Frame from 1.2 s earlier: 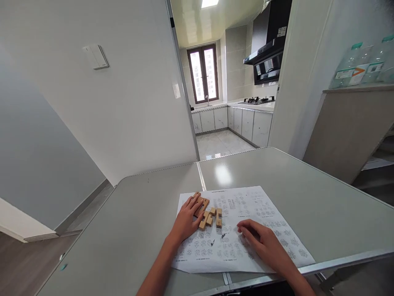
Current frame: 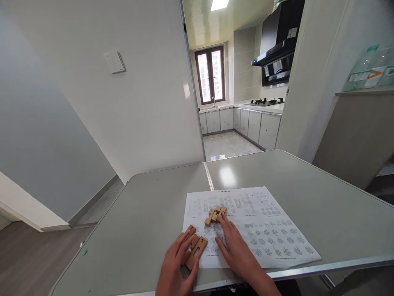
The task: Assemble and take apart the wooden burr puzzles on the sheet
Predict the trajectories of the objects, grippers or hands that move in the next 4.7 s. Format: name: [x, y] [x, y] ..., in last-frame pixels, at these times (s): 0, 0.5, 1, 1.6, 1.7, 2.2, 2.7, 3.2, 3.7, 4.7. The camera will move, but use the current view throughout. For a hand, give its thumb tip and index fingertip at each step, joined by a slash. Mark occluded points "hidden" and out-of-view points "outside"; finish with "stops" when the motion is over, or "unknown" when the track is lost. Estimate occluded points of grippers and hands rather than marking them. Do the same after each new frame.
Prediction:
dark notched wooden slat: [188, 234] [195, 238] [193, 239] [195, 240] [195, 241] [194, 240] [192, 239] [192, 241] [191, 242] [201, 261]
dark notched wooden slat: [192, 244] [196, 251] [198, 248] [200, 248] [200, 249] [201, 250] [201, 250] [201, 250] [201, 250] [248, 227]
dark wooden slat with oval slot: [196, 253] [200, 261] [202, 261] [206, 265] [206, 267] [208, 270] [210, 255] [210, 256] [211, 254] [256, 216]
light notched wooden block: [222, 214] [213, 213] stops
light notched wooden block: [216, 214] [208, 212] stops
left hand: [196, 260]/[196, 238] [199, 269]/[198, 241] [191, 246]/[185, 246] [193, 246]/[190, 249] [193, 245]/[190, 248] [193, 244]/[189, 248] [192, 244]/[189, 249] [192, 245]/[188, 250] [192, 245]/[188, 250] [244, 232]/[246, 239]
right hand: [219, 236]/[216, 215] [221, 239]/[213, 230] [216, 264]/[207, 250] [215, 271]/[210, 257] [215, 275]/[211, 262] [216, 271]/[215, 270] [219, 257]/[217, 262] [218, 258]/[217, 263] [218, 257]/[217, 261] [266, 226]/[254, 216]

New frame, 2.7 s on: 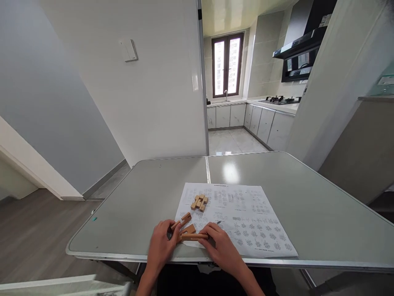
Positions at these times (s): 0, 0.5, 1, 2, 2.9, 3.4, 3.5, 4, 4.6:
dark notched wooden slat: [182, 221] [181, 223] [180, 223] [185, 239] stops
dark notched wooden slat: [189, 230] [189, 230] [189, 230] [232, 218] [230, 220] [229, 218] [229, 219] [231, 218] [226, 214]
dark wooden slat with oval slot: [195, 236] [195, 237] [196, 236] [242, 210] [240, 215] [239, 214] [239, 216] [230, 221] [224, 219]
left hand: [180, 225]/[178, 228] [180, 226]/[178, 230] [180, 225]/[178, 229] [226, 221]/[227, 227] [224, 221]/[225, 228] [224, 221]/[224, 229] [225, 223]/[225, 230] [228, 224]/[228, 233] [222, 220]/[225, 225]
right hand: [201, 238]/[200, 242] [201, 239]/[200, 243] [201, 238]/[200, 241] [248, 219]/[239, 209] [244, 224]/[238, 208] [244, 227]/[238, 208] [244, 227]/[236, 209] [237, 235]/[227, 218] [239, 236]/[233, 216]

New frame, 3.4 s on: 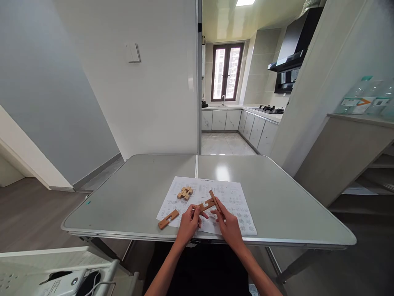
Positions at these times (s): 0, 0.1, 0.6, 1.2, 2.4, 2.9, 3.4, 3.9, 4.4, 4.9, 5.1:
dark notched wooden slat: [168, 219] [168, 219] [168, 219] [168, 219] [184, 200] [213, 205] [214, 206] [215, 207] [214, 208] stops
dark notched wooden slat: [207, 206] [207, 206] [209, 205] [205, 202] hidden [207, 211] [208, 212] [208, 212] [208, 214] [214, 212] [215, 211]
dark wooden slat with oval slot: [215, 202] [215, 204] [207, 207] [202, 205] hidden hidden hidden hidden hidden hidden hidden
right hand: [218, 212]/[215, 198] [218, 212]/[214, 199] [211, 218]/[205, 205] [212, 218]/[209, 203] [186, 202]/[182, 199] [213, 208]/[213, 200] [215, 209]/[218, 204] [214, 210]/[217, 204] [213, 211]/[218, 208] [212, 215]/[219, 221] [212, 214]/[218, 222]

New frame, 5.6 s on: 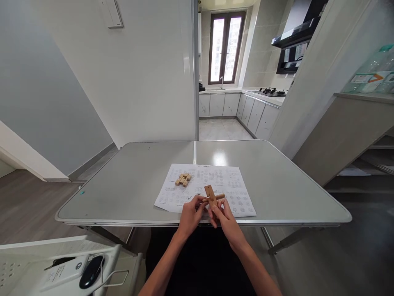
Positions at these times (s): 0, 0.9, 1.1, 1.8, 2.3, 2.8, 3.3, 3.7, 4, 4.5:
dark notched wooden slat: [211, 197] [212, 197] [212, 197] [234, 171] [240, 171] stops
dark notched wooden slat: [214, 198] [214, 196] [214, 196] [235, 171] [240, 170] stops
dark wooden slat with oval slot: hidden [212, 196] [212, 196] [234, 171] [240, 170] stops
light notched wooden block: [187, 180] [187, 180] [187, 180] [187, 180] [187, 180] [187, 180] [187, 180] [187, 180] [206, 191] [216, 196]
light notched wooden block: [183, 178] [183, 178] [183, 178] [183, 178] [183, 178] [183, 178] [183, 178] [184, 178] [202, 190] [212, 194]
light notched wooden block: [179, 180] [179, 180] [179, 180] [179, 180] [179, 180] [179, 180] [179, 180] [181, 180] [199, 193] [207, 198]
left hand: [207, 202]/[209, 202] [209, 203]/[209, 204] [208, 203]/[207, 205] [207, 201]/[207, 203] [206, 201]/[207, 203] [207, 201]/[207, 203] [190, 188]/[184, 181] [188, 182]/[180, 173] [205, 195]/[197, 182] [212, 206]/[205, 188]
right hand: [212, 203]/[219, 211] [215, 202]/[220, 207] [216, 200]/[220, 205] [235, 171]/[242, 175] [240, 170]/[245, 170] [232, 180]/[236, 175] [223, 193]/[222, 195] [223, 192]/[221, 195] [222, 192]/[221, 194] [219, 199]/[217, 192]

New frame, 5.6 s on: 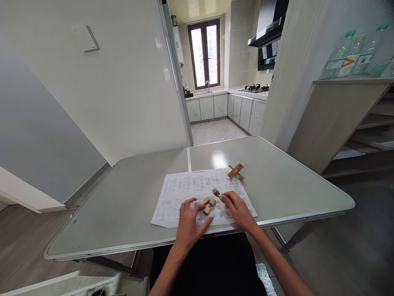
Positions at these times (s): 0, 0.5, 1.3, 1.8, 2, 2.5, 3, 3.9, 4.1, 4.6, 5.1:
light notched wooden block: [219, 195] [219, 194] [221, 197] [220, 196] [220, 196] [220, 196] [219, 197] [218, 202] [219, 201] [222, 203] [223, 206]
light notched wooden block: [209, 201] [209, 201] [209, 201] [209, 201] [206, 200] [203, 199] [204, 198] [209, 199] [211, 200] [217, 204] [219, 207]
light notched wooden block: [207, 209] [213, 201] [214, 213] [217, 205] stops
left hand: [210, 217]/[206, 208] [208, 205]/[207, 207] [208, 201]/[210, 211] [213, 208]/[212, 205] [212, 207]/[210, 202] [204, 200]/[203, 201] [200, 194]/[208, 206] [207, 194]/[210, 205] [213, 193]/[213, 203] [221, 197]/[216, 210] [222, 196]/[217, 211]

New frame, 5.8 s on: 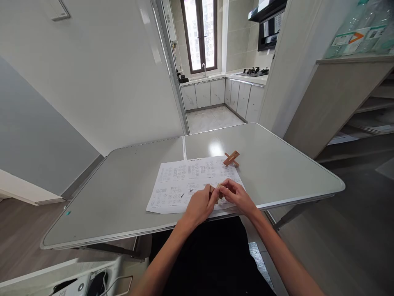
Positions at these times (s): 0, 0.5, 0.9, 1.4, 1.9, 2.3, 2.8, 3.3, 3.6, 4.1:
light notched wooden block: [219, 196] [218, 195] [219, 200] [222, 201] [201, 191] [195, 193] [195, 197] [194, 198] stops
light notched wooden block: hidden hidden [213, 192] [215, 196] [196, 186] [190, 190] [190, 193] stops
light notched wooden block: [211, 194] [211, 194] [211, 194] [211, 194] [211, 194] [210, 195] [211, 186] [200, 182] [195, 186] [194, 191]
left hand: [219, 190]/[215, 199] [223, 196]/[221, 206] [216, 191]/[215, 202] [217, 190]/[219, 205] [197, 185]/[201, 194] [191, 189]/[195, 198] [190, 191]/[195, 201] [189, 191]/[194, 201] stops
right hand: [220, 187]/[222, 191] [220, 186]/[219, 188] [219, 186]/[222, 193] [219, 186]/[223, 194] [220, 183]/[219, 184] [212, 196]/[211, 190] [215, 183]/[216, 186] [208, 180]/[203, 181] [203, 184]/[199, 181] [197, 192]/[199, 190]

